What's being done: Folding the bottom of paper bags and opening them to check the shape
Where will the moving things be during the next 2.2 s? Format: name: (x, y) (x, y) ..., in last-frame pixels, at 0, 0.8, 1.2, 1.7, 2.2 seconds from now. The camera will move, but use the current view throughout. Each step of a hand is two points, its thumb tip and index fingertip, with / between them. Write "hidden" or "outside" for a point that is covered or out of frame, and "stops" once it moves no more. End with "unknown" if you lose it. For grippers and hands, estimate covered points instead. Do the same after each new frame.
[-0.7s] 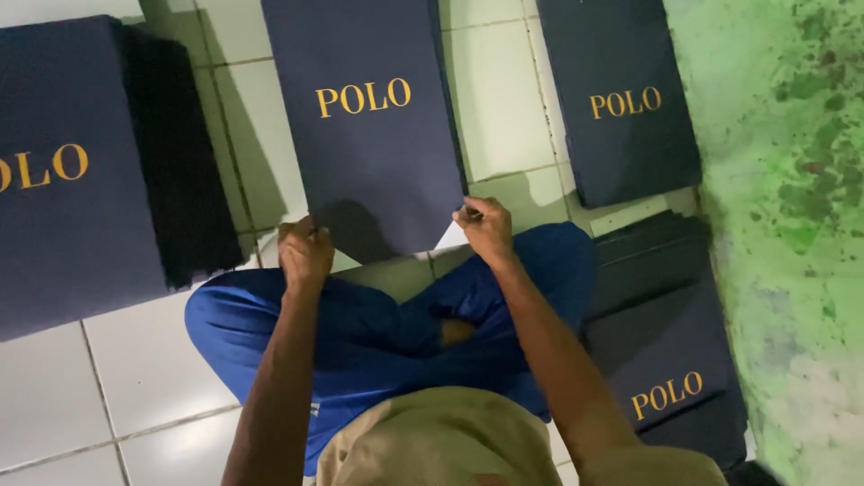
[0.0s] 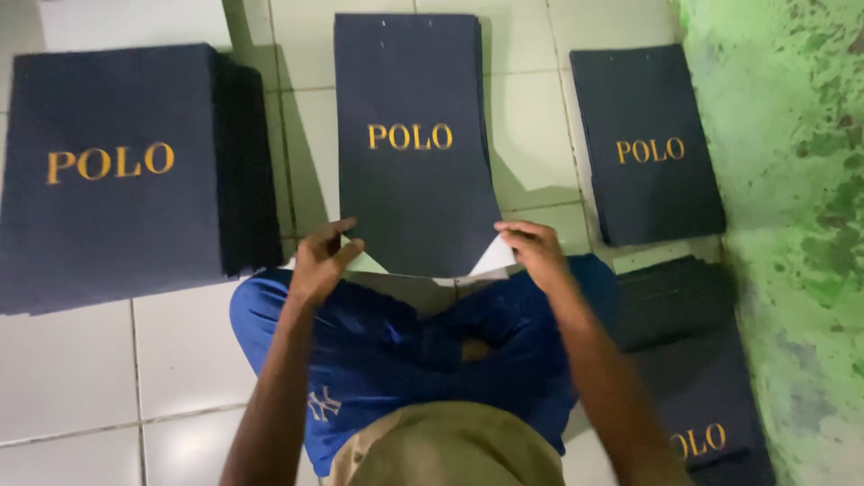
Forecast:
navy POLO paper bag: (413, 151) (436, 159) (425, 186) (430, 185) (438, 185)
left hand: (359, 243)/(355, 219) outside outside (471, 60)/(384, 18) (440, 150)/(346, 5)
right hand: (502, 237)/(498, 227) (615, 89)/(598, 105) (442, 91)/(447, 115) (446, 92)/(445, 93) (488, 71)/(455, 41)

